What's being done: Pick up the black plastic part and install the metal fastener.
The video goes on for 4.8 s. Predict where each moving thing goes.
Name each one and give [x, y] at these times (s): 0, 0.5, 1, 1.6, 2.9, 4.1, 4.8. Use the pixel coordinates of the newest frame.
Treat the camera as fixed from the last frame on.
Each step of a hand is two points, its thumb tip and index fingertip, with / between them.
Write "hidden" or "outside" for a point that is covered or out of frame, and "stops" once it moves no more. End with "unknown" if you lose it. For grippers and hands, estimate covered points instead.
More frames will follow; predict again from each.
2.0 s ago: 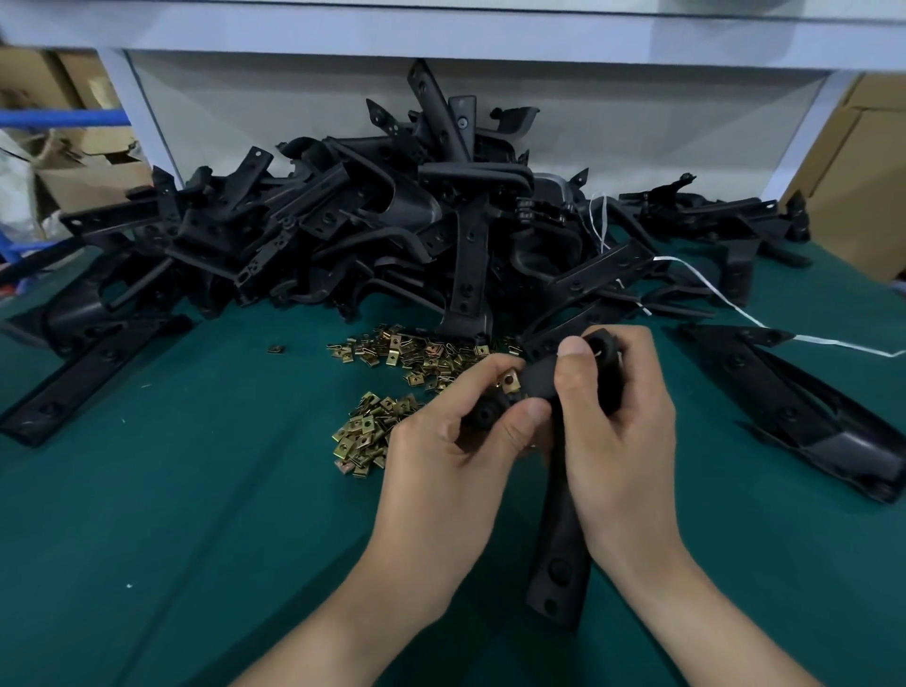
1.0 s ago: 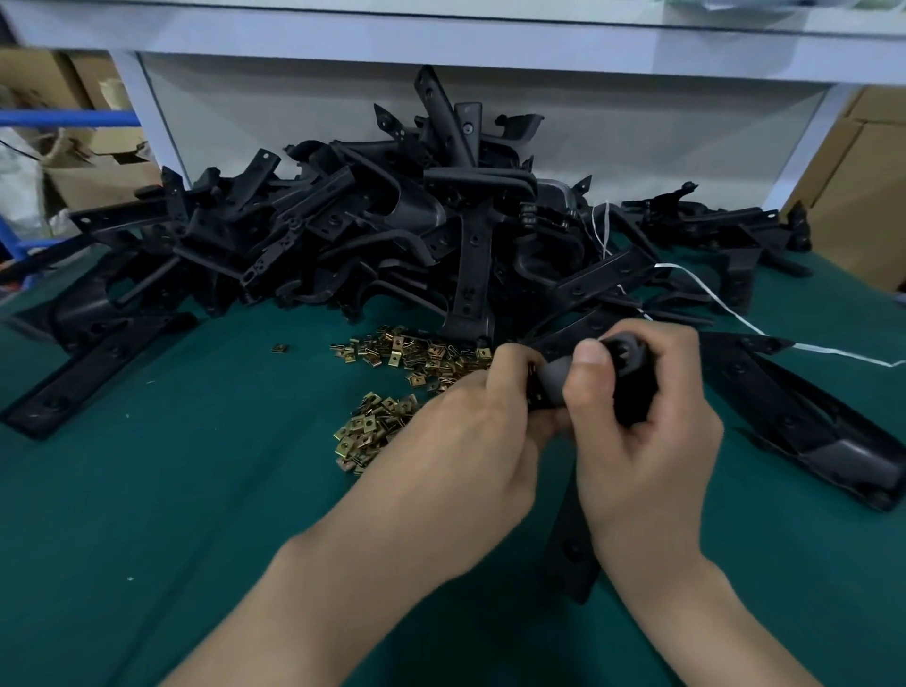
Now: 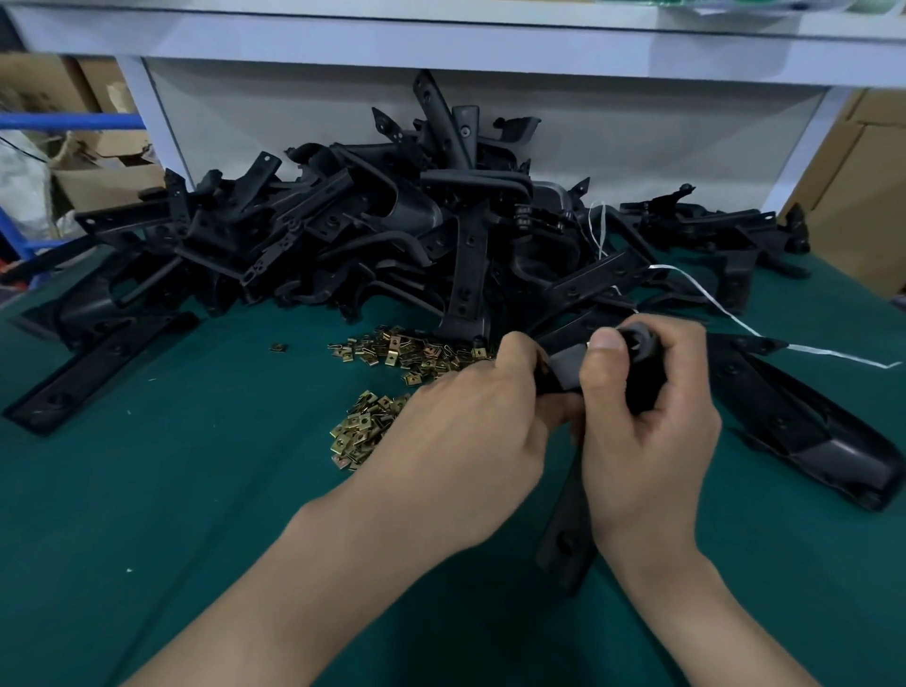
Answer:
black plastic bracket: [573, 467] [566, 467] [564, 454] [521, 441] [493, 424] [481, 415] [603, 412]
brass clip fastener: [542, 368] [548, 368] [555, 368] [503, 370] [491, 379] [485, 354] hidden
left hand: [547, 393]/[533, 387] [547, 390]/[536, 390] [574, 386]/[564, 344] [510, 379]/[498, 350] [483, 384]/[487, 358] [495, 378]/[492, 339] [473, 375]/[477, 317]
right hand: [605, 332]/[612, 336] [598, 330]/[598, 345] [633, 336]/[616, 356] [567, 352]/[548, 379] [514, 398]/[496, 362] [531, 384]/[535, 347] [586, 333]/[576, 317]

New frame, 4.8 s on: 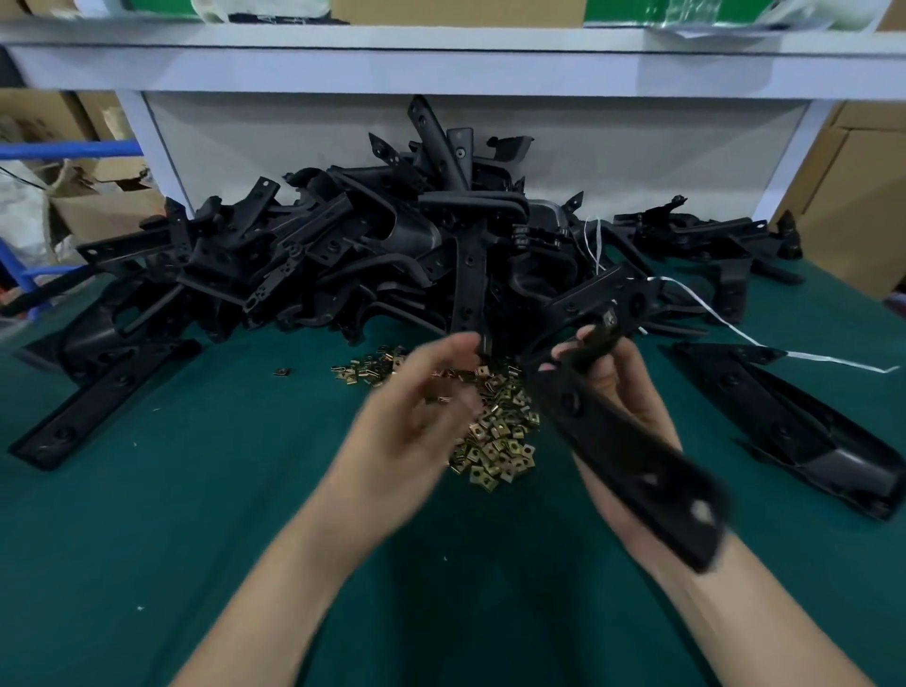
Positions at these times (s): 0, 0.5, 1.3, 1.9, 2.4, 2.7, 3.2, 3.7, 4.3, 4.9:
black plastic bracket: [609, 432] [550, 448] [532, 473] [529, 482] [540, 477] [523, 475] [529, 478] [536, 476] [546, 362] [541, 366]
left hand: [478, 398]/[480, 340] [452, 438]/[482, 356] [443, 441]/[479, 382] [440, 434]/[476, 385] [448, 434]/[477, 389] [453, 433]/[475, 370] [441, 428]/[474, 380] [447, 428]/[476, 379] [501, 403]/[487, 396] [486, 424]/[490, 441]
right hand: [589, 354]/[578, 337] [504, 405]/[514, 335] [527, 423]/[522, 385] [520, 420]/[516, 389] [521, 421]/[513, 392] [523, 423]/[518, 384] [518, 420]/[517, 384] [519, 414]/[517, 378] [522, 413]/[518, 391] [520, 445]/[507, 442]

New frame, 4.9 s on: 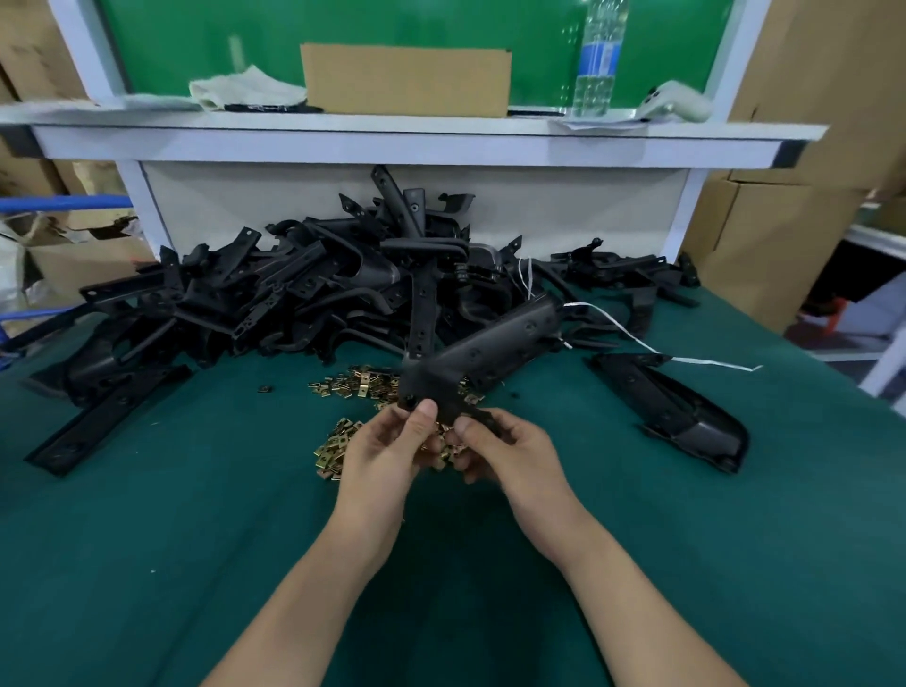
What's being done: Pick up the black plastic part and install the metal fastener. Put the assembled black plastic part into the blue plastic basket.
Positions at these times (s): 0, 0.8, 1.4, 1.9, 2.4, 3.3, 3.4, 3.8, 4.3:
black plastic bracket: [470, 363] [613, 524] outside hidden hidden hidden hidden hidden hidden
left hand: [430, 405]/[436, 423] [517, 430]/[550, 439] outside [804, 533]/[840, 533] [415, 477]/[367, 434] [398, 398]/[398, 382] stops
right hand: [457, 421]/[448, 421] [603, 502]/[588, 468] outside outside/[868, 536] [481, 488]/[491, 436] [411, 416]/[411, 391] [428, 394]/[422, 379] [487, 351]/[483, 321] [527, 358]/[513, 326]

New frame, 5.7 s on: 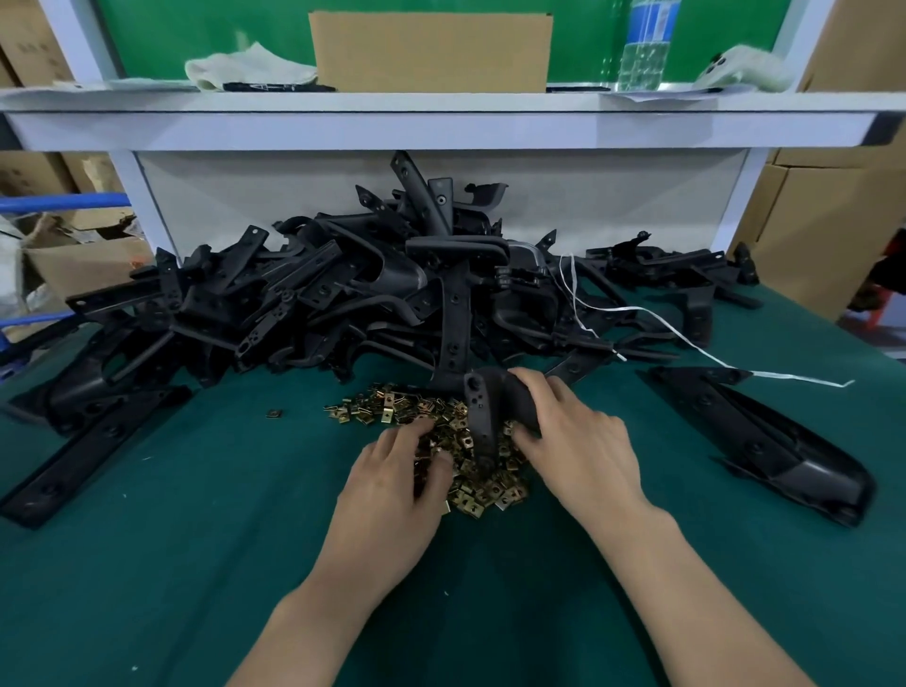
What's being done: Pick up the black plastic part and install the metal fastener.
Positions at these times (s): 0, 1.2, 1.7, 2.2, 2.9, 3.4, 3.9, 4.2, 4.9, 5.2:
brass clip fastener: hidden hidden hidden hidden hidden hidden [432, 406] [459, 420] [443, 412] [445, 414]
left hand: [447, 453]/[435, 413] [479, 471]/[461, 438] [477, 473]/[452, 439] [448, 454]/[423, 454] [410, 405]/[408, 420] [438, 429]/[416, 448] [432, 410]/[418, 418] [447, 426]/[471, 414] [435, 417]/[450, 430] [434, 418]/[450, 429]
right hand: [514, 420]/[516, 367] [496, 424]/[518, 408] [496, 420]/[520, 407] [498, 418]/[517, 410] [500, 421]/[514, 406] stops

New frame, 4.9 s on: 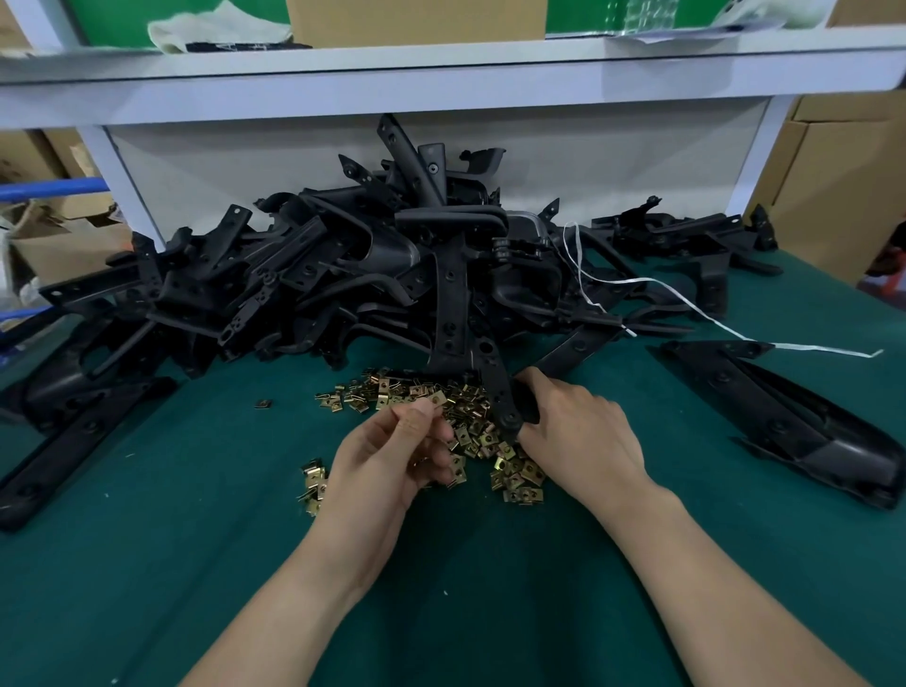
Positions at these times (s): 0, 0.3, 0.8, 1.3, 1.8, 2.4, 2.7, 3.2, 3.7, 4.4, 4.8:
black plastic bracket: [510, 395] [508, 395] [510, 395] [509, 394] [508, 397] [498, 403] [497, 403] [493, 405] [492, 405] [490, 399] [478, 394]
brass clip fastener: [437, 399] [440, 402] [448, 411] [450, 411] [451, 413] [466, 426] [464, 425] [463, 425] [466, 429] [467, 424] [449, 425]
left hand: [428, 405]/[446, 419] [428, 406]/[446, 417] [447, 426]/[447, 413] [447, 424]/[446, 412] [438, 417]/[452, 411] [454, 424]/[465, 433] [454, 423]/[463, 432] [454, 425]/[464, 435] [459, 427]/[468, 434] [459, 419]/[462, 425] [503, 429]/[481, 423]
right hand: [508, 405]/[514, 388] [506, 405]/[514, 387] [507, 408]/[513, 385] [509, 407]/[513, 388] [501, 408]/[513, 385] [489, 420]/[504, 384] [490, 420]/[502, 386] [487, 424]/[499, 388] [491, 431]/[496, 387] [492, 435]/[504, 384] [494, 431]/[501, 376]

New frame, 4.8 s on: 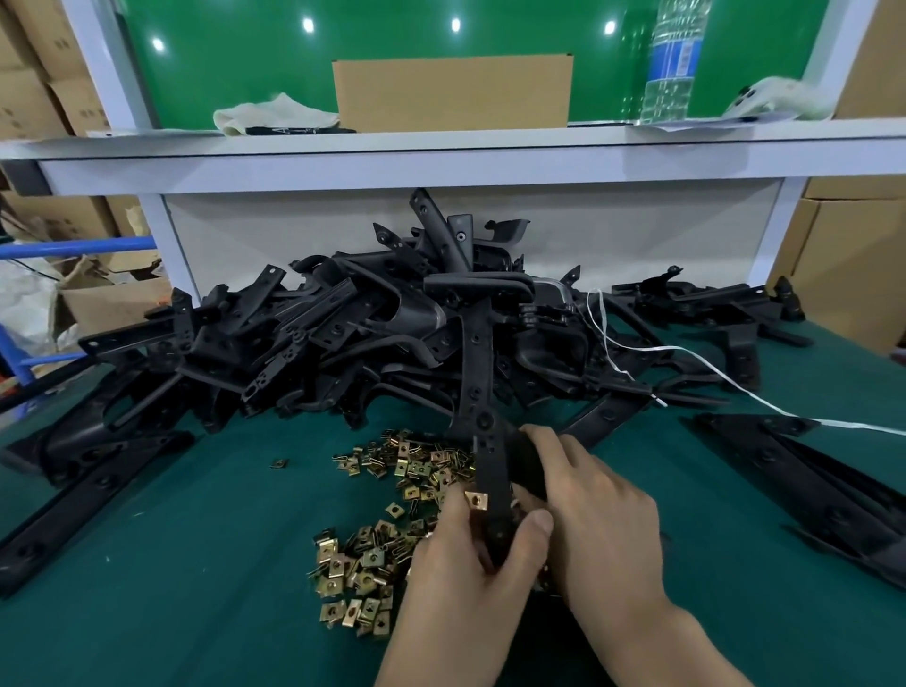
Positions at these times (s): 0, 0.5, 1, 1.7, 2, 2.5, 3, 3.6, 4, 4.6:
brass clip fastener: [477, 500] [471, 502] [476, 504] [474, 503] [475, 505] [478, 504] [477, 504] [488, 493] [502, 481] [497, 496]
left hand: [536, 508]/[510, 498] [516, 503]/[497, 526] [512, 502]/[499, 542] [510, 506]/[491, 543] [510, 507]/[492, 547] [509, 504]/[496, 557] [503, 504]/[491, 537] [516, 503]/[508, 523] [460, 487]/[509, 517] [497, 492]/[514, 522]
right hand: [521, 506]/[529, 445] [517, 505]/[529, 444] [504, 495]/[514, 440] [499, 490]/[511, 438] [497, 490]/[511, 438] [497, 489]/[510, 437] [502, 492]/[512, 442] [505, 485]/[512, 442] [512, 474]/[536, 433] [507, 474]/[532, 434]

